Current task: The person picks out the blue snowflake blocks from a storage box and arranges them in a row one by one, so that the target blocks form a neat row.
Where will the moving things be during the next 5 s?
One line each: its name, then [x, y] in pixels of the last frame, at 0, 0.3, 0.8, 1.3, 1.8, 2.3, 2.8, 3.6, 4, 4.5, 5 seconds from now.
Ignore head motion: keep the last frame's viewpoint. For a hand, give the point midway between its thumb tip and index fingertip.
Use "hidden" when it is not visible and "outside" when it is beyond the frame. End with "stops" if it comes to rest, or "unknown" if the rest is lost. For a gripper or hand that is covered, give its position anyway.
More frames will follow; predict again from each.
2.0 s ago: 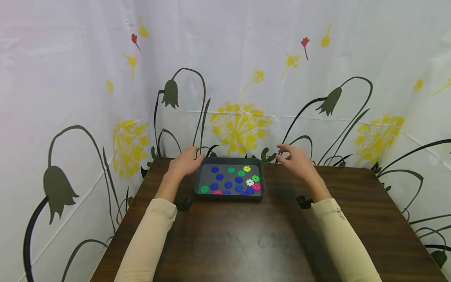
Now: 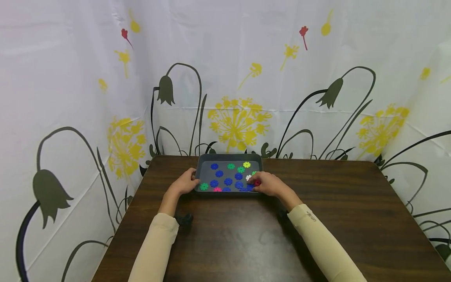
blue snowflake block: [250, 187] [251, 187] [251, 187] [255, 178] [268, 173] [277, 176] [276, 179] stops
right hand: [242, 186] [243, 186] [244, 184] [249, 176] [262, 172] [271, 173] [270, 176] [260, 174] [246, 178] [234, 182] [233, 188]

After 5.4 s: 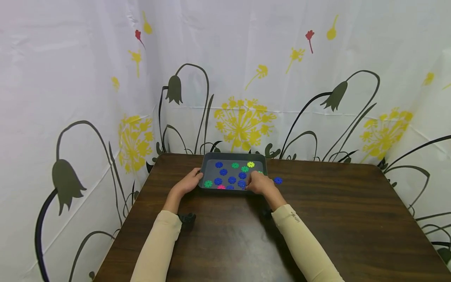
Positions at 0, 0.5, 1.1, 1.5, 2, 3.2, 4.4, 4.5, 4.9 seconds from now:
blue snowflake block: [245, 187] [244, 187] [246, 181] [254, 178] [269, 172] [287, 179] stops
right hand: [238, 188] [239, 186] [240, 178] [249, 176] [264, 171] [282, 178] [281, 176] [279, 176] [269, 173]

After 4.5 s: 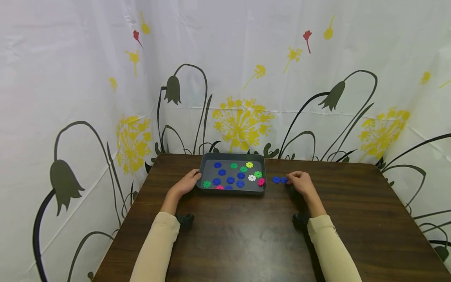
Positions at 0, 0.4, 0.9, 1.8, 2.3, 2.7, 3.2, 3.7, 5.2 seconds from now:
blue snowflake block: [240, 184] [240, 184] [240, 184] [240, 184] [240, 184] [240, 184] [239, 185] [239, 184] [262, 177]
right hand: [277, 176] [268, 172] [253, 170] [232, 181] [231, 183] [232, 184] [232, 181] [233, 181] [256, 175]

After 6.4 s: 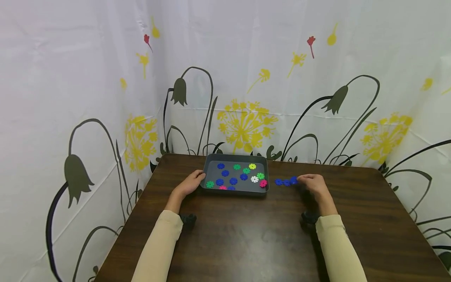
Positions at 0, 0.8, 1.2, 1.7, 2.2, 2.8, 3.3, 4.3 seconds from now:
right hand: [287, 179] [289, 179] [288, 174] [268, 168] [242, 174] [226, 184] stops

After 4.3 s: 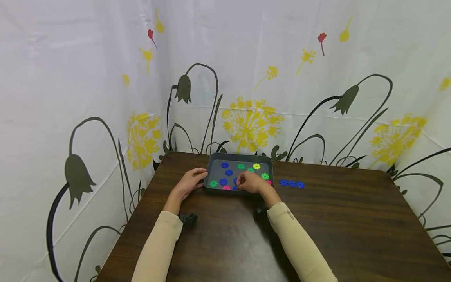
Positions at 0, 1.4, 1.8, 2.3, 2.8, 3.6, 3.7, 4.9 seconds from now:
blue snowflake block: [235, 188] [255, 178] [272, 174] [291, 175] [308, 179] [308, 185] [308, 186] hidden
right hand: [230, 186] [249, 175] [265, 172] [284, 173] [302, 177] [302, 183] [302, 183] [291, 178]

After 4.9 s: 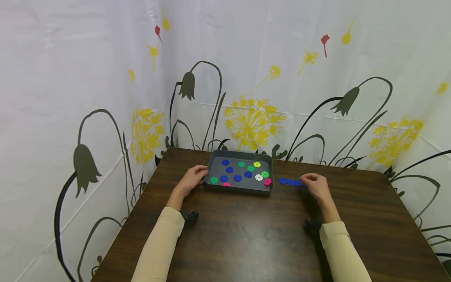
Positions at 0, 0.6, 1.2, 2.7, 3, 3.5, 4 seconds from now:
right hand: [291, 177] [255, 171] [232, 174] [229, 177] [230, 176] [232, 176] [237, 174]

